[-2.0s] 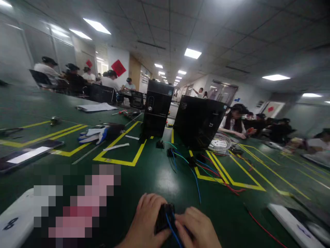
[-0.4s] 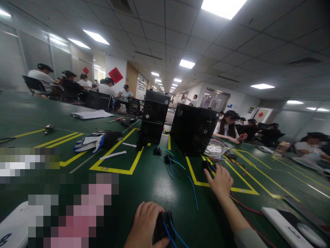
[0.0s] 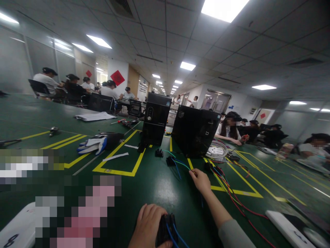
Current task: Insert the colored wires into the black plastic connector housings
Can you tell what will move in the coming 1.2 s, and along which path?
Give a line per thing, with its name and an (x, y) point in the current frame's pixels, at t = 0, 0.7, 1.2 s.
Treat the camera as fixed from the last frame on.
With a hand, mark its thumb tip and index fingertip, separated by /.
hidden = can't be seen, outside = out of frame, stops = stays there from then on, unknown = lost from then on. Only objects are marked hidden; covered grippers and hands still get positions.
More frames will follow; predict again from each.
black connector housing: (166, 229) (167, 227) (168, 222)
blue wire: (180, 237) (177, 231) (174, 223)
blue wire: (172, 237) (170, 232) (168, 224)
black connector with blue and green wires: (170, 161) (190, 163) (192, 161)
left hand: (169, 242)/(168, 221) (172, 240)/(168, 218) (167, 221)/(167, 218)
right hand: (190, 171)/(192, 172) (189, 165)/(191, 163) (172, 158)/(173, 156)

